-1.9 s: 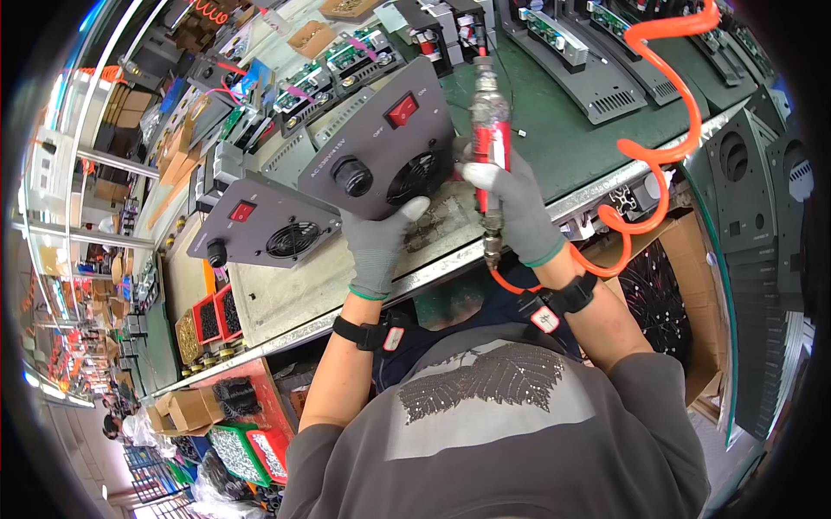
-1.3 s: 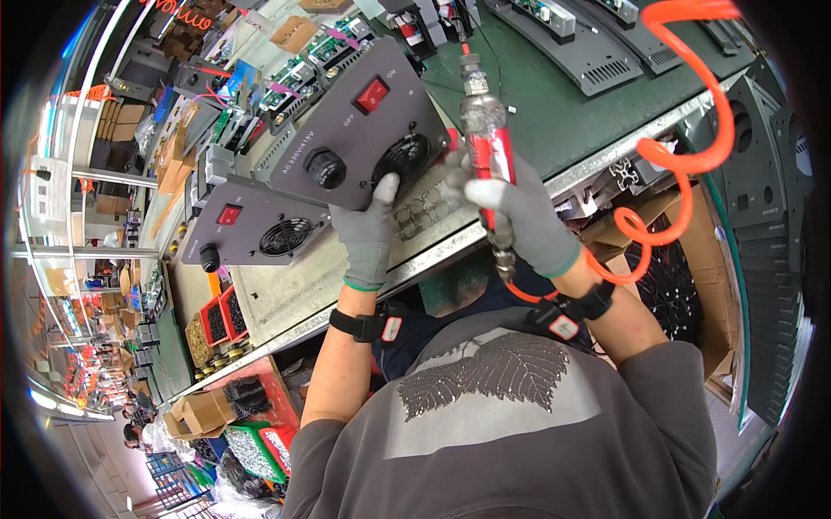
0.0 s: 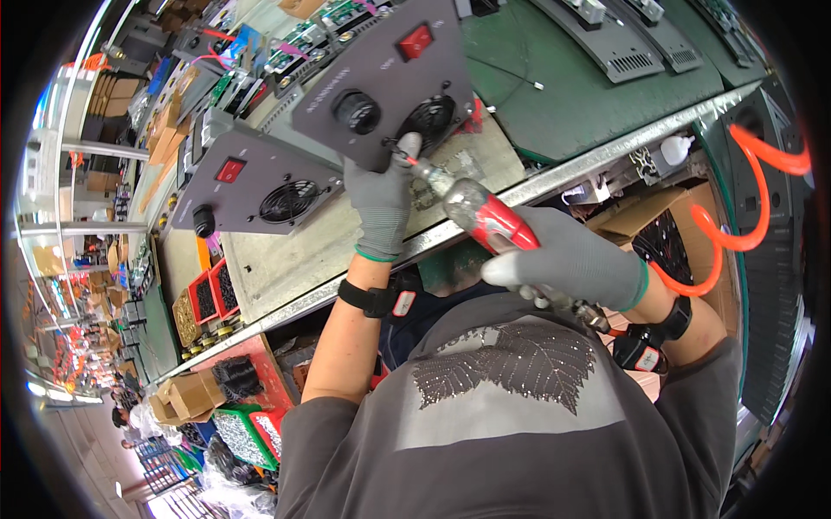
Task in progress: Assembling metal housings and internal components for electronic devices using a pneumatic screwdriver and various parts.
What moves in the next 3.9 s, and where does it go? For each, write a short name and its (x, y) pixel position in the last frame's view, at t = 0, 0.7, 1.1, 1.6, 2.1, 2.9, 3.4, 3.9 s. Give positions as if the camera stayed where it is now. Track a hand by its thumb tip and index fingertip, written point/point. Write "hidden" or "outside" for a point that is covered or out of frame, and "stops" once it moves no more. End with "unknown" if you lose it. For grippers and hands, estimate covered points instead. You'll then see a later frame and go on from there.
red pneumatic screwdriver: (496, 226) (451, 258) (447, 267) (487, 255) (506, 237) (515, 237) (438, 260) (449, 272)
left hand: (422, 136)/(386, 126) (248, 262)/(234, 260) (329, 242)/(333, 228) (372, 216)/(372, 210) (388, 156)/(380, 138) (330, 226)/(321, 207) (247, 280)/(247, 275) (345, 244)/(348, 234)
right hand: (496, 279)/(502, 268) (459, 298)/(462, 278) (452, 311)/(462, 293) (489, 296)/(476, 277) (497, 274)/(506, 261) (514, 278)/(514, 262) (451, 306)/(452, 288) (460, 315)/(463, 298)

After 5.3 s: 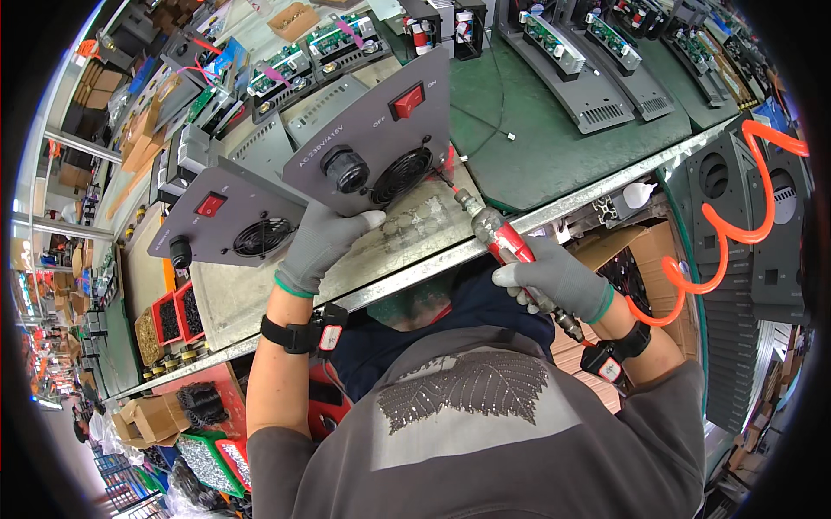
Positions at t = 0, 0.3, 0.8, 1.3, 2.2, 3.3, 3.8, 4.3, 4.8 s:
red pneumatic screwdriver: (508, 245) (512, 248) (506, 247) (550, 210) (574, 125) (440, 107) (276, 175) (442, 169) (319, 101)
grey metal housing with fan and switch: (374, 140) (378, 141) (382, 141) (386, 141) (402, 152) (374, 185) (299, 242) (389, 193) (327, 133)
grey metal housing with fan and switch: (234, 211) (234, 211) (234, 211) (234, 211) (234, 211) (228, 240) (178, 241) (207, 236) (222, 240)
green conveyor pallet: (571, 117) (571, 117) (571, 117) (571, 117) (607, 82) (644, 66) stops
left hand: (382, 216)/(375, 197) (379, 219)/(374, 197) (379, 215)/(376, 207) (363, 229)/(343, 199) (337, 230)/(341, 199) (179, 298)/(181, 278) (219, 268)/(199, 240) (209, 189)/(181, 161) (205, 224)/(189, 203)
right hand: (496, 279)/(509, 274) (499, 282)/(512, 272) (491, 282)/(506, 271) (533, 243)/(555, 210) (569, 154)/(588, 135) (455, 170)/(431, 149) (289, 231)/(295, 197) (463, 235)/(430, 181) (334, 123)/(335, 115)

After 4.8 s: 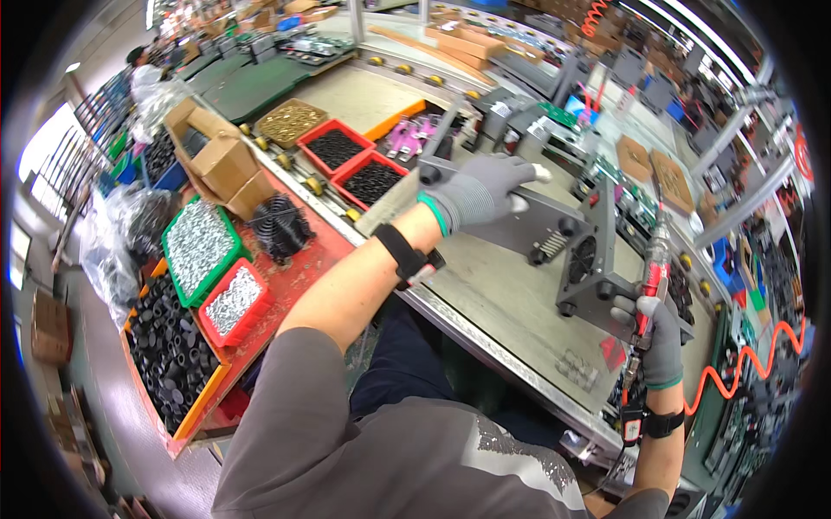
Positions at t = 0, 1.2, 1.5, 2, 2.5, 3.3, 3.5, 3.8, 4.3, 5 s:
red pneumatic screwdriver: (653, 279) (578, 352) (580, 353) (575, 352) (567, 352) (543, 365) (550, 366) (553, 364) (555, 365) (572, 397)
grey metal housing with fan and switch: (500, 214) (486, 201) stops
small bunch of silver screws: hidden (231, 296) (212, 299) (308, 265) (459, 269) stops
left hand: (520, 199)/(530, 173) (229, 306)/(234, 290) (214, 295)/(214, 286) (296, 261)/(300, 246) (440, 269)/(448, 244) (530, 278)/(539, 267) (548, 278)/(556, 268) (553, 275)/(565, 263) (568, 281)/(579, 269) (601, 294)/(611, 261)
right hand: (650, 303)/(640, 287) (581, 381)/(588, 358) (581, 381)/(586, 358) (576, 383)/(582, 356) (567, 381)/(573, 352) (526, 406)/(537, 380) (531, 403)/(544, 377) (534, 402)/(547, 375) (536, 398)/(548, 374) (549, 421)/(565, 384)

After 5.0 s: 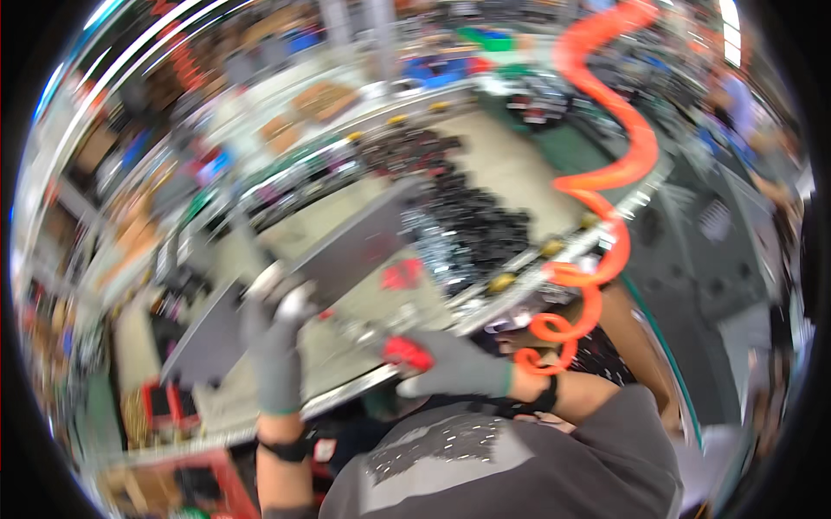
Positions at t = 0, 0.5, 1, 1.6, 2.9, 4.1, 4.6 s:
red pneumatic screwdriver: (404, 353) (457, 303) (488, 266) (486, 287) (448, 321) (438, 309) (454, 307)
heatsink with green circuit board: (260, 179) (260, 179) (289, 159) (266, 113) (315, 230) (321, 234) (320, 244)
left hand: (293, 303)/(277, 270) (319, 269)/(314, 251) (311, 172)/(304, 148) (268, 114)/(263, 96) (318, 249)/(318, 222) (325, 240)/(309, 218) (332, 247)/(317, 229)
right hand: (406, 394)/(392, 351) (451, 344)/(444, 306) (480, 303)/(479, 277) (479, 318)/(476, 292) (448, 352)/(444, 341) (435, 330)/(437, 334) (456, 337)/(451, 322)

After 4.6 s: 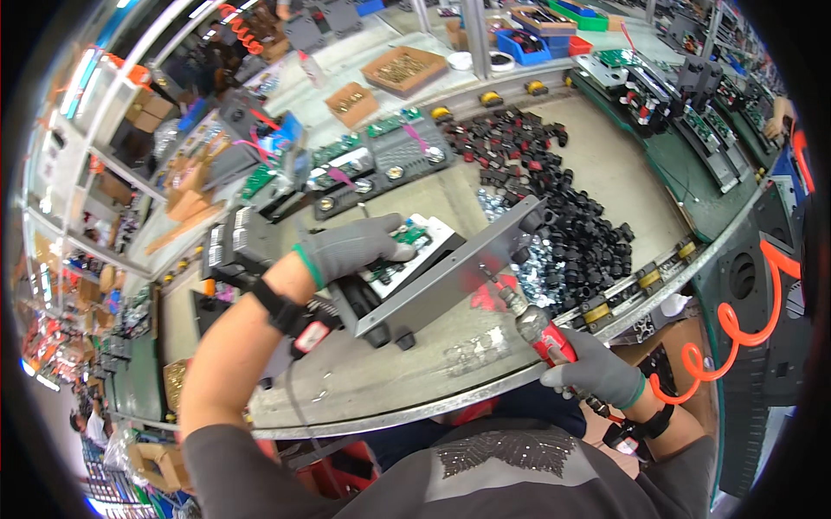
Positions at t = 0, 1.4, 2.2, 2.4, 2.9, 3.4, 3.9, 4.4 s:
red pneumatic screwdriver: (549, 341) (585, 363) (589, 360) (588, 360) (574, 340) (561, 327) (567, 346) (480, 400)
heatsink with green circuit board: (406, 252) (429, 262) (430, 259) (433, 257) (434, 262) (434, 255) (407, 250) (407, 250)
left hand: (422, 257)/(401, 224) (416, 273)/(423, 253) (414, 272)/(429, 250) (417, 273)/(433, 248) (433, 269)/(442, 234) (440, 266)/(443, 230) (254, 297)/(259, 266) (328, 389)/(324, 381)
right hand: (547, 380)/(542, 354) (572, 403)/(568, 373) (574, 401)/(572, 373) (573, 401)/(572, 373) (575, 373)/(572, 358) (562, 364)/(555, 349) (569, 385)/(567, 364) (490, 437)/(490, 411)

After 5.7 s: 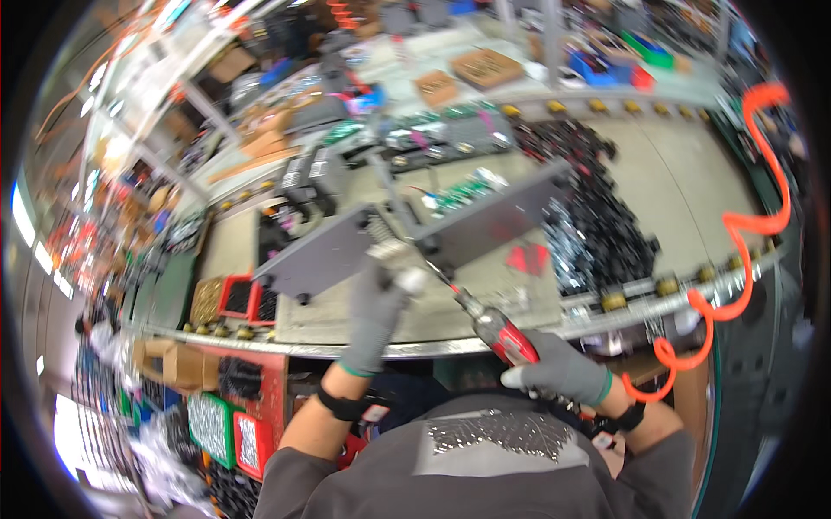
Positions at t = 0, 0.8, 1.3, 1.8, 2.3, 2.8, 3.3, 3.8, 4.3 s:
red pneumatic screwdriver: (509, 343) (506, 326) (498, 321) (523, 335) (528, 362) (487, 359) (399, 311) (413, 289) (470, 284)
grey metal housing with fan and switch: (474, 223) (479, 216) (479, 214) (485, 222) (520, 190) (477, 207) stops
heatsink with green circuit board: (465, 193) (455, 187) (457, 187) (474, 188) (532, 171) (459, 223) stops
beige conveyor pallet: (409, 259) (409, 259) (409, 259) (409, 259) (409, 259) (409, 259) (409, 259) (407, 236) (446, 234)
left hand: (413, 271)/(403, 253) (421, 186)/(423, 184) (425, 183)/(425, 182) (464, 181)/(461, 151) (545, 218)/(556, 200) (448, 263)/(461, 258) (362, 325)/(358, 310) (358, 310)/(353, 300) (374, 301)/(374, 289)
right hand: (506, 377)/(506, 357) (497, 361)/(501, 352) (486, 351)/(491, 350) (513, 367)/(510, 349) (526, 399)/(537, 370) (496, 391)/(507, 356) (412, 340)/(424, 315) (422, 314)/(434, 292) (476, 311)/(488, 284)

